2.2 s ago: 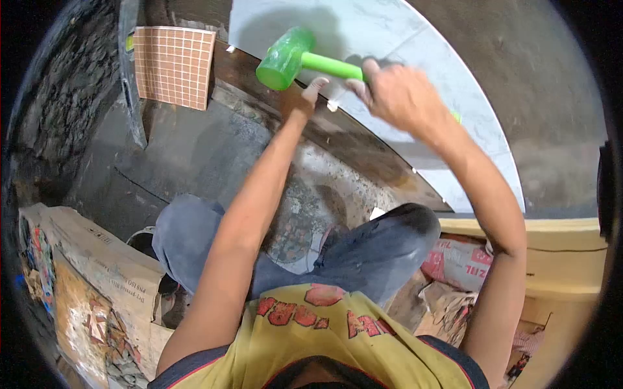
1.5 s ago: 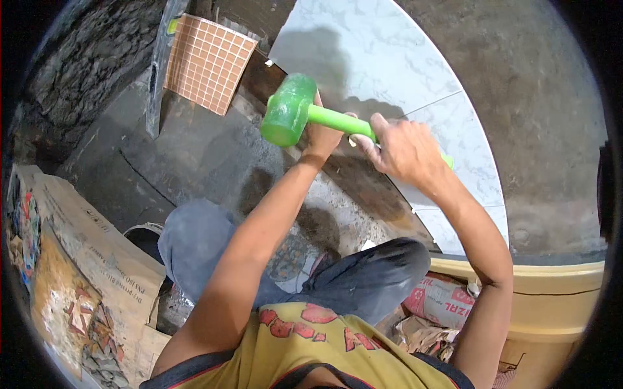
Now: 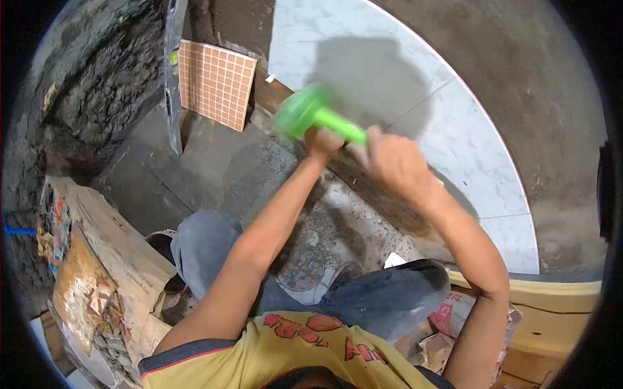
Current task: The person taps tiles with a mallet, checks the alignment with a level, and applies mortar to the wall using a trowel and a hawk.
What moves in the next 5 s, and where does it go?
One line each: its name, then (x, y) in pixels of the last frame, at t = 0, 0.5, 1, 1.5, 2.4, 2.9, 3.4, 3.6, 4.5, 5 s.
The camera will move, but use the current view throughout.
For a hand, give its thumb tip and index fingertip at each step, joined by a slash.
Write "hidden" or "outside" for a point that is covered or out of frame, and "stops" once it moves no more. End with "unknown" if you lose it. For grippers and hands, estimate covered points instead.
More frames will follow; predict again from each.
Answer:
green rubber mallet: (311, 114) (279, 131) (334, 263) (353, 228) (286, 108) (291, 99) (281, 97) (277, 102) (304, 195) (333, 129)
left hand: (353, 136)/(323, 95) (349, 126)/(309, 91) (364, 142)/(326, 94) (376, 88)/(329, 36) (388, 87)/(308, 34) (386, 87)/(308, 32) (387, 88)/(309, 33) (387, 84)/(310, 31) (387, 86)/(327, 35) (386, 84)/(322, 30)
right hand: (352, 149)/(377, 145) (339, 149)/(362, 142) (382, 261)/(384, 262) (391, 253)/(397, 246) (336, 149)/(351, 154) (339, 144)/(352, 145) (328, 140)/(338, 137) (333, 141)/(344, 141) (344, 219)/(358, 211) (365, 163)/(378, 158)

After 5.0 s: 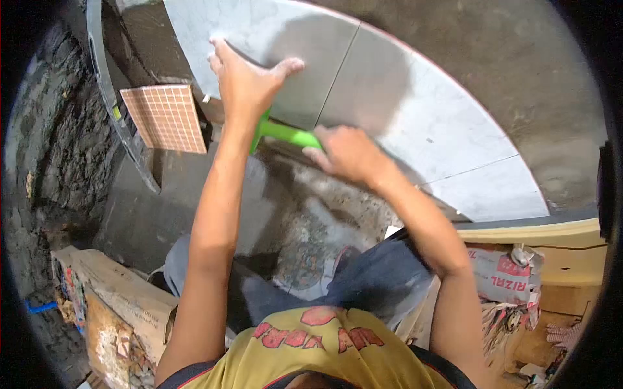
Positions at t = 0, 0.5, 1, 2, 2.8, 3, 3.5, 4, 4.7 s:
green rubber mallet: (267, 129) (251, 141) (224, 117) (191, 110) (179, 98) (183, 99) (181, 95) (177, 92) (259, 106)
left hand: (300, 64)/(218, 40) (290, 101)/(233, 92) (286, 96)/(239, 95) (277, 99)/(229, 92) (271, 102)/(230, 88) (273, 99)/(231, 88) (283, 100)/(229, 89) (286, 99)/(228, 87) (291, 113)/(263, 97)
right hand: (309, 152)/(324, 141) (316, 177)/(336, 158) (270, 123)/(285, 106) (232, 113)/(248, 91) (219, 98)/(236, 74) (216, 101)/(230, 78) (220, 98)/(242, 73) (240, 91)/(264, 66) (319, 120)/(350, 102)

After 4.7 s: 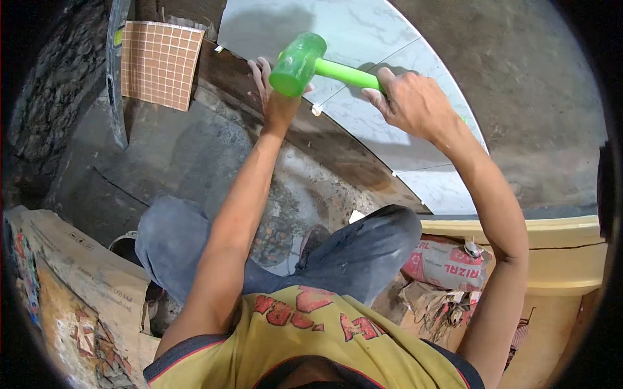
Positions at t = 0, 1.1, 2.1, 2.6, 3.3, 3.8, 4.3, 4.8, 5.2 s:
green rubber mallet: (309, 65) (315, 56) (299, 28) (315, 41) (319, 54) (265, 51) (239, 37) outside (252, 56)
left hand: (308, 84)/(288, 61) (320, 79)/(296, 57) (320, 75)/(289, 45) (329, 75)/(295, 45) (327, 79)/(303, 47) (314, 69)/(276, 48) (312, 66)/(271, 46) (321, 71)/(267, 34) (317, 68)/(280, 36)
right hand: (366, 93)/(390, 88) (369, 97)/(395, 97) (360, 63)/(382, 59) (375, 82)/(399, 81) (375, 89)/(400, 88) (322, 76)/(349, 70) (298, 58)/(323, 49) (316, 23)/(344, 23) (332, 84)/(360, 75)

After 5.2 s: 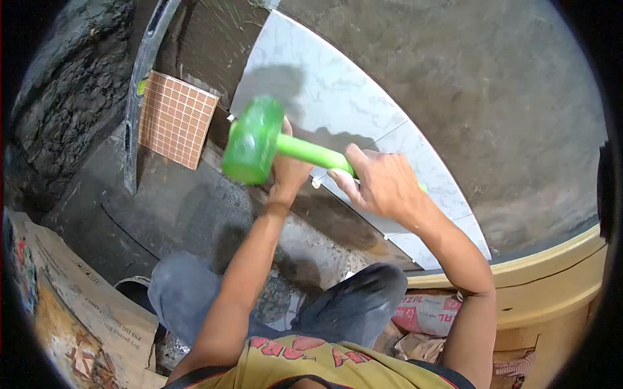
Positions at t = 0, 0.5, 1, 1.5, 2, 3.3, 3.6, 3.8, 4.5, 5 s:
green rubber mallet: (269, 142) (293, 144) (316, 254) (325, 215) (291, 167) (339, 308) (341, 308) (345, 305) (352, 299) (345, 304)
silver spirit level: (138, 87) (138, 87) (138, 87) (138, 87) (138, 87) (308, 210) (348, 221) (354, 214) (349, 216) (369, 209)
left hand: (318, 147)/(288, 116) (323, 152)/(292, 123) (323, 176)/(291, 130) (313, 123)/(279, 97) (310, 123)/(263, 97) (322, 192)/(310, 188) (357, 199)/(348, 201) (361, 190)/(352, 193) (356, 189)/(346, 191) (374, 185)/(367, 186)
right hand: (334, 172)/(356, 162) (358, 174)/(377, 166) (370, 262)/(369, 253) (354, 246)/(357, 236) (324, 201)/(327, 190) (357, 314)/(358, 311) (362, 310)/(360, 308) (367, 305)/(365, 303) (372, 293)/(372, 292) (369, 297)/(368, 294)

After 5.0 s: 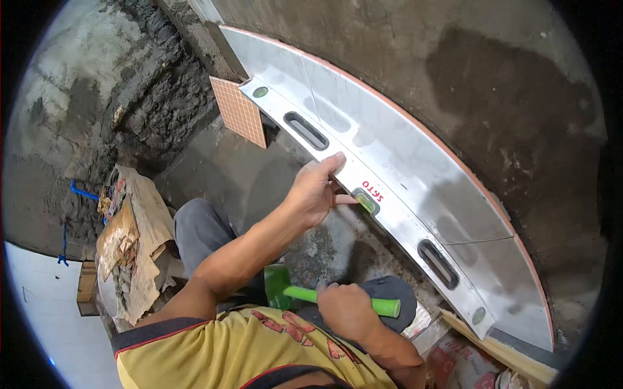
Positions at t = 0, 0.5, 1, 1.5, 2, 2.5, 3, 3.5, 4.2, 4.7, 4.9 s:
green rubber mallet: (284, 290) (283, 287) (292, 284) (282, 284) (269, 292) (270, 280) (274, 272) (256, 124) (240, 99) stops
silver spirit level: (371, 194) (390, 166) (374, 160) (376, 158) (128, 108) (160, 69) (183, 62) (171, 141) stops
left hand: (341, 155)/(350, 158) (337, 103)/(354, 110) (336, 98)/(352, 102) (319, 97)/(337, 104) (89, 92)/(100, 89) (166, 79)/(155, 69) (198, 66)/(177, 59) (289, 100)/(266, 98) (283, 108)/(265, 100) (293, 108)/(277, 99) (293, 107)/(272, 99)
right hand: (326, 305)/(329, 301) (324, 305)/(330, 305) (332, 302)/(333, 303) (322, 302)/(332, 299) (306, 308)/(314, 298) (298, 301)/(309, 291) (302, 292)/(311, 283) (261, 190)/(280, 188) (243, 105)/(248, 90) (249, 107)/(255, 90) (245, 104)/(253, 87)

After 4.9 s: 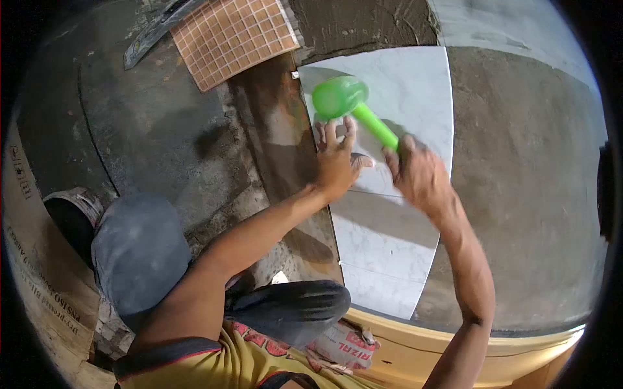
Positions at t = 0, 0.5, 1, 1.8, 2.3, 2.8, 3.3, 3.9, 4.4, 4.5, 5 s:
green rubber mallet: (349, 103) (357, 107) (356, 104) (377, 96) (335, 109) (336, 104) (378, 121) (376, 107) (381, 100) (361, 106) (382, 171)
left hand: (368, 159)/(350, 120) (371, 163)/(354, 128) (369, 160)/(352, 122) (369, 162)/(350, 119) (369, 161)/(353, 128) (374, 163)/(353, 121) (355, 145)/(340, 103) (362, 147)/(345, 107) (361, 143)/(347, 106) (364, 147)/(351, 105) (351, 150)/(348, 113)
right hand: (383, 154)/(403, 154) (396, 153)/(414, 151) (395, 155)/(414, 158) (420, 159)/(436, 165) (384, 155)/(403, 153) (386, 154)/(406, 155) (424, 164)/(432, 165) (408, 163)/(422, 165) (409, 159)/(424, 166) (403, 172)/(420, 175) (386, 221)/(396, 223)

